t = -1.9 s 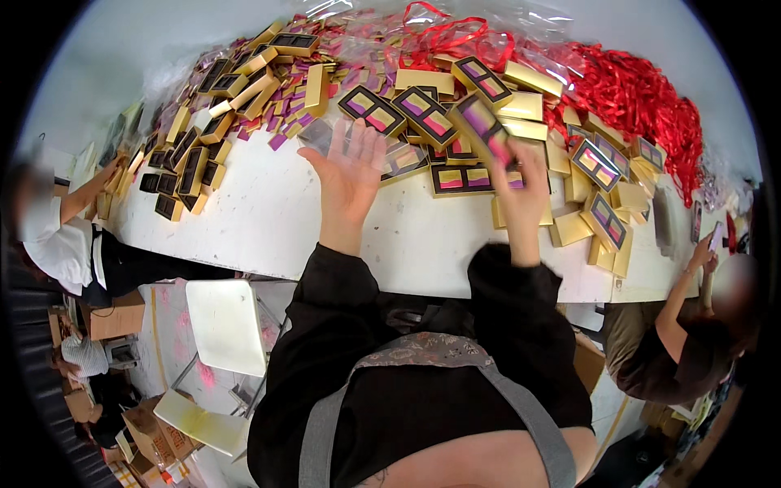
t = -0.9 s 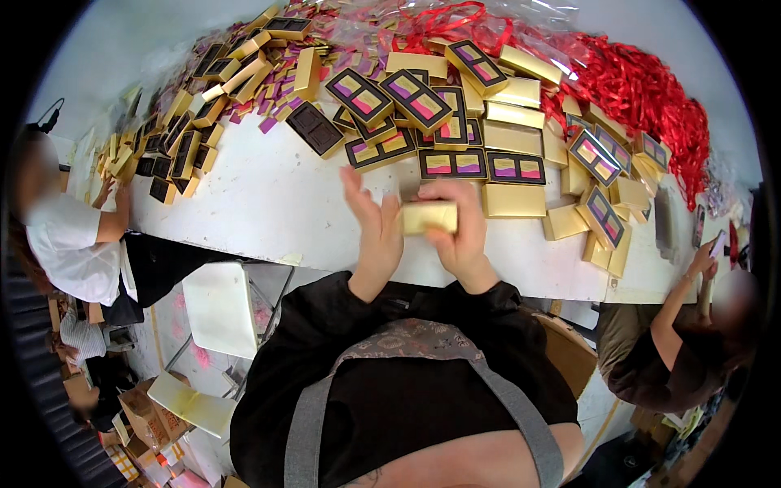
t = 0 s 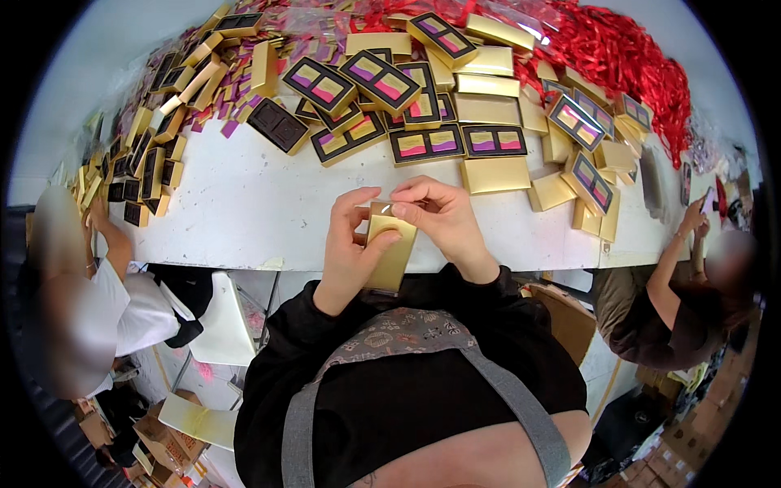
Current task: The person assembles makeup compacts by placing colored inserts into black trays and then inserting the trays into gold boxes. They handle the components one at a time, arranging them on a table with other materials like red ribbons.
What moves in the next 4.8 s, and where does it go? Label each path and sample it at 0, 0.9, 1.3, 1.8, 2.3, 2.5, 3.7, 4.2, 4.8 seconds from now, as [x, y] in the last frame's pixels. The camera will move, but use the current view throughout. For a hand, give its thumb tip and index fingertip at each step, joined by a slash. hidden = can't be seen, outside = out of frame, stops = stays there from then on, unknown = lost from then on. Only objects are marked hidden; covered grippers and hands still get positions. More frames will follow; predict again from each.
gold box with colored inserts: [389, 250] [575, 99] stops
gold box with colored inserts: [494, 140] [437, 192] [394, 193] [389, 187] [397, 224] [407, 202] [350, 176] [382, 213] [388, 246]
clear plastic sleeve: [389, 248] [575, 99] stops
clear plastic sleeve: hidden hidden [521, 16] [308, 205] [294, 179] [305, 182] [344, 160] [384, 209] [389, 243]
left hand: [400, 235]/[381, 207] [418, 210]/[400, 162] [376, 191]/[354, 162] [293, 209]/[271, 155] [253, 185]/[291, 156] [257, 174]/[303, 151] [353, 160]/[339, 141] [387, 216]/[353, 166] [401, 242]/[376, 203]
right hand: [398, 210]/[391, 200] [434, 206]/[423, 185] [534, 32]/[539, 19] [383, 226]/[380, 204] [414, 255]/[412, 215] [418, 240]/[419, 208] [373, 231]/[386, 170] [382, 183]/[396, 160] [390, 205]/[384, 195]

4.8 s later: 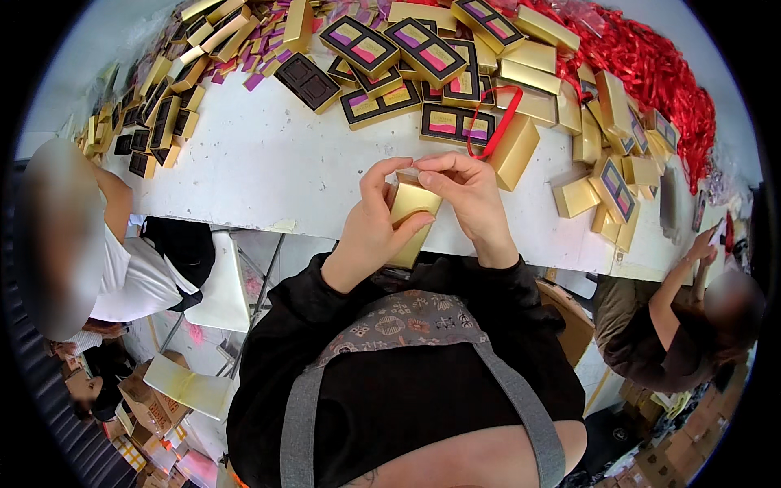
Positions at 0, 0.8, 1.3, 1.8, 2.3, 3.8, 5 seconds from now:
gold box with colored inserts: [411, 220] [542, 239] stops
gold box with colored inserts: [426, 51] [426, 51] [426, 51] [426, 51] [432, 41] [412, 221] [624, 157]
clear plastic sleeve: [411, 217] [542, 239] stops
clear plastic sleeve: hidden hidden outside [407, 76] [282, 113] [414, 219] [625, 158]
red ribbon loop: [495, 121] [500, 107] outside hidden hidden hidden hidden
left hand: [428, 217]/[408, 172] [397, 147]/[393, 120] [390, 145]/[390, 130] [388, 159]/[393, 102] [235, 129]/[292, 86] [418, 192]/[406, 156] [518, 277]/[531, 205]
right hand: [423, 176]/[418, 165] [491, 140]/[492, 133] [577, 19]/outside [442, 109]/[454, 44] [439, 81]/[453, 28] [423, 180]/[428, 154] [597, 196]/[634, 183]

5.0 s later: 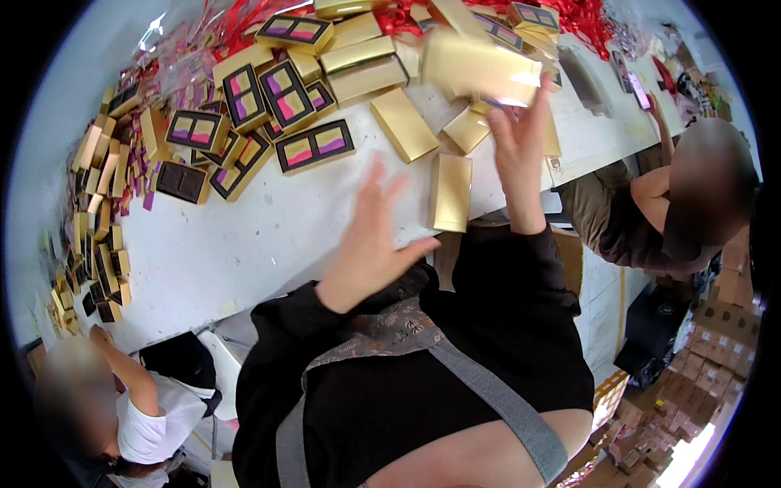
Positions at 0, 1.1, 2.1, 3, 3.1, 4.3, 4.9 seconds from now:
gold box with colored inserts: [294, 32] [294, 32] [302, 25] [287, 208] [284, 205] [323, 279] [334, 273]
clear plastic sleeve: hidden [281, 1] [212, 196] [199, 211] [194, 220] [319, 278] [329, 273]
left hand: [435, 251]/[405, 178] [295, 167]/[289, 152] [259, 203]/[194, 179] [171, 241]/[196, 192] [166, 246]/[188, 195] [329, 272]/[300, 249] [338, 267]/[297, 233]
right hand: [473, 126]/[509, 88] outside [291, 71]/[308, 50] [319, 217]/[305, 206] [311, 216]/[299, 204] [306, 243]/[303, 240] [350, 239]/[336, 228]

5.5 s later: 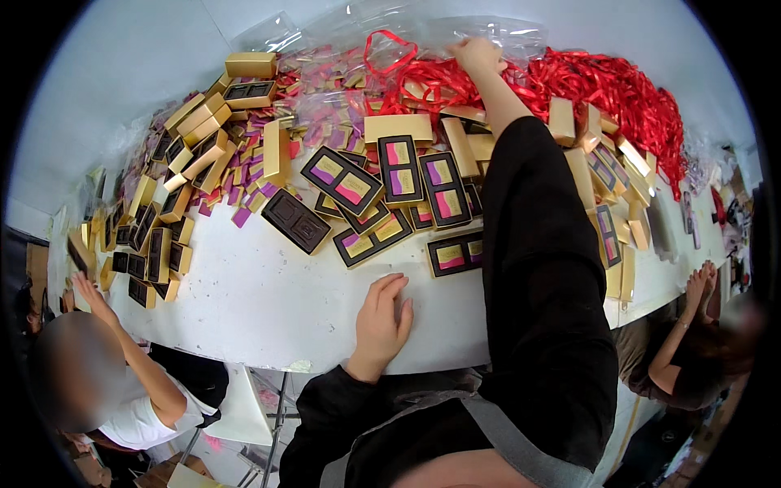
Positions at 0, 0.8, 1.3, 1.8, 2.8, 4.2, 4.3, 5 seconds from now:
gold box with colored inserts: [523, 254] [519, 248] [425, 334] [436, 349] [423, 381] hidden hidden [542, 238]
clear plastic sleeve: [445, 51] [349, 292] [352, 298] [433, 338] [423, 376] hidden hidden [542, 238]
clear plastic sleeve: hidden hidden hidden hidden hidden [447, 59] [438, 60] [308, 322]
left hand: [406, 301]/[400, 278] [290, 297]/[332, 259] [301, 321]/[344, 260] [399, 357]/[367, 315] [431, 380]/[406, 351] [399, 314]/[389, 290] [398, 314]/[388, 290] [286, 328]/[291, 278]
right hand: [450, 46]/[465, 30] [509, 283]/[532, 259] [463, 329]/[421, 346] [445, 356]/[453, 318] [428, 359]/[417, 352] [446, 64]/[458, 63] [447, 66]/[456, 65] [416, 300]/[411, 266]

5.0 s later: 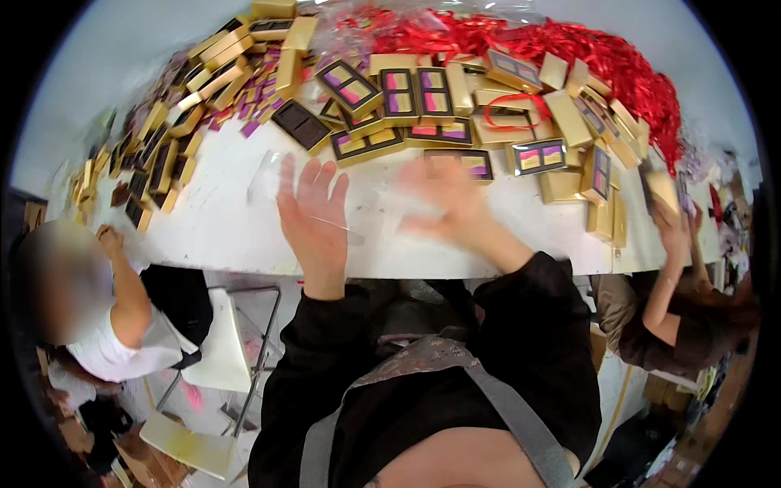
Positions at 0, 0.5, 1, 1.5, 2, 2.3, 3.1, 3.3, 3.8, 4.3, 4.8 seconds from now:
gold box with colored inserts: [459, 165] [459, 213] [419, 237] [419, 243] [414, 225] [381, 225] [416, 276] [411, 277] [434, 286] [434, 281] [427, 281]
clear plastic sleeve: [307, 195] [327, 190] [334, 183] [343, 183] [344, 176] [375, 213] [415, 273] [411, 275] [433, 284] [433, 280] [427, 280]
left hand: [285, 192]/[299, 154] [294, 176]/[326, 167] [322, 167]/[337, 168] [324, 166]/[338, 166] [349, 166]/[330, 170] [364, 184]/[361, 176] [417, 250]/[410, 230] [421, 259]/[406, 231] [445, 269]/[442, 243] [442, 273]/[442, 228] [435, 270]/[437, 221]
right hand: [416, 198]/[414, 158] [453, 240]/[471, 205] [426, 263]/[422, 236] [427, 260]/[425, 233] [416, 245]/[424, 220] [399, 276]/[415, 205] [425, 234]/[429, 232] [419, 233]/[411, 225] [456, 264]/[443, 242] [444, 251]/[442, 247] [441, 246]/[433, 243]

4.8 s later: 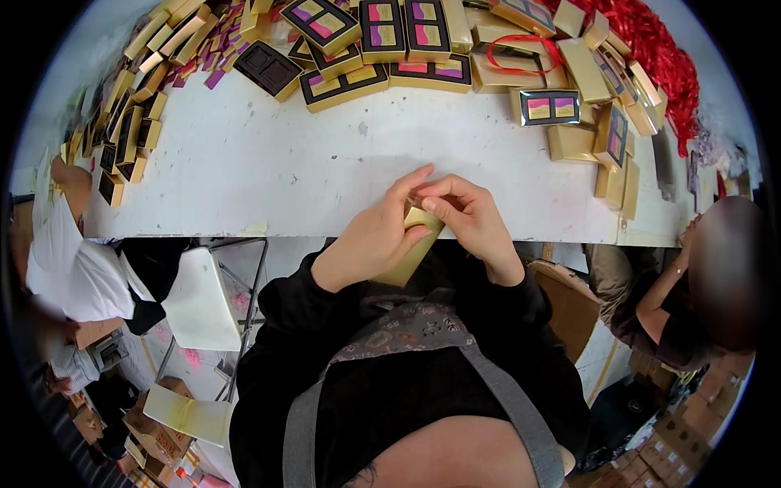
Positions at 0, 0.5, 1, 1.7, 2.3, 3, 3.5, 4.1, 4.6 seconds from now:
gold box with colored inserts: [410, 244] [455, 181] hidden hidden hidden hidden hidden hidden hidden
gold box with colored inserts: [320, 21] [320, 21] [320, 21] [320, 21] [338, 185] [376, 210] [383, 241] [382, 236] hidden
clear plastic sleeve: [410, 242] [455, 181] hidden hidden hidden hidden hidden hidden hidden
clear plastic sleeve: hidden hidden hidden [354, 47] [232, 129] [375, 208] [383, 238] [382, 233] hidden
red ribbon loop: [524, 55] [524, 55] [530, 12] hidden hidden hidden hidden hidden hidden
left hand: [420, 230]/[421, 174] [403, 192]/[388, 147] [328, 164]/[322, 143] [307, 145]/[338, 125] [185, 152]/[233, 100] [327, 182]/[346, 153] [392, 218]/[374, 184] [399, 221]/[380, 184] [313, 145]/[299, 104]
right hand: [426, 202]/[417, 198] [490, 190]/[489, 154] outside [390, 33]/outside [382, 197]/[351, 160] [372, 222]/[395, 157] [395, 184]/[402, 177] [405, 214]/[393, 197] [347, 32]/[338, 10]

